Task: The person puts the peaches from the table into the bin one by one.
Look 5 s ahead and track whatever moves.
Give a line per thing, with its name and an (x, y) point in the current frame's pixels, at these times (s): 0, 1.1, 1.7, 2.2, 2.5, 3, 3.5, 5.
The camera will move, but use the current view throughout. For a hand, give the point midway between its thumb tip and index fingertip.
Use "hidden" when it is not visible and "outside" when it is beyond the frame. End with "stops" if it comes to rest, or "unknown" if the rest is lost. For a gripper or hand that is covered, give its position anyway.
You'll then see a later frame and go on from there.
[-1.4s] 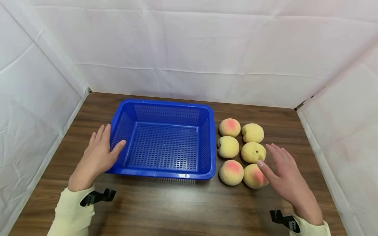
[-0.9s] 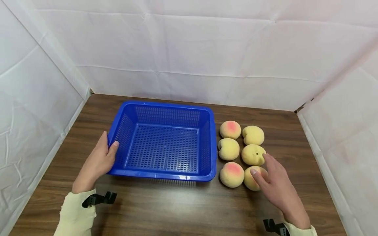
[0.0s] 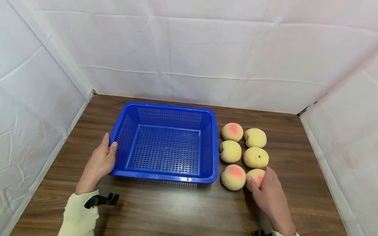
yellow peach with pink blush: (257, 180) (257, 180) (256, 180) (256, 181) (257, 180) (258, 180) (261, 180) (268, 176)
right hand: (257, 167) (256, 170) (254, 172) (254, 172) (255, 172) (256, 174) (259, 173) (267, 169)

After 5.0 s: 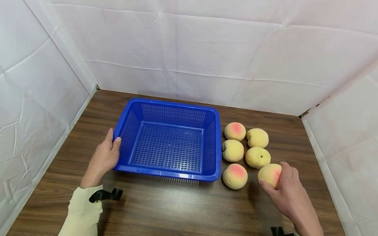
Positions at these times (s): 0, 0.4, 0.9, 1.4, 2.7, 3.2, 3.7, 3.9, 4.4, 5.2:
yellow peach with pink blush: (270, 176) (272, 176) (274, 174) (276, 174) (265, 166) (260, 163) (254, 160) (253, 159) (250, 157) (243, 152)
right hand: (269, 169) (269, 169) (271, 169) (273, 167) (260, 161) (256, 157) (252, 156) (250, 156) (247, 154) (240, 148)

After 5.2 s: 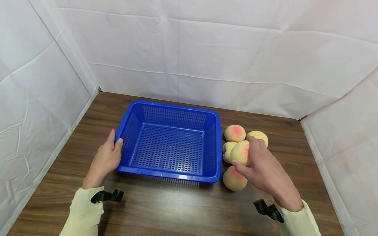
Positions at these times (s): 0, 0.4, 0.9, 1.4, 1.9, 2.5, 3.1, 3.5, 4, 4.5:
yellow peach with pink blush: (243, 154) (238, 151) (235, 147) (228, 143) (223, 141) (218, 136) (212, 133) (208, 131) (201, 128) (190, 126)
right hand: (240, 150) (236, 148) (232, 146) (226, 140) (221, 138) (216, 137) (211, 136) (208, 135) (202, 133) (191, 130)

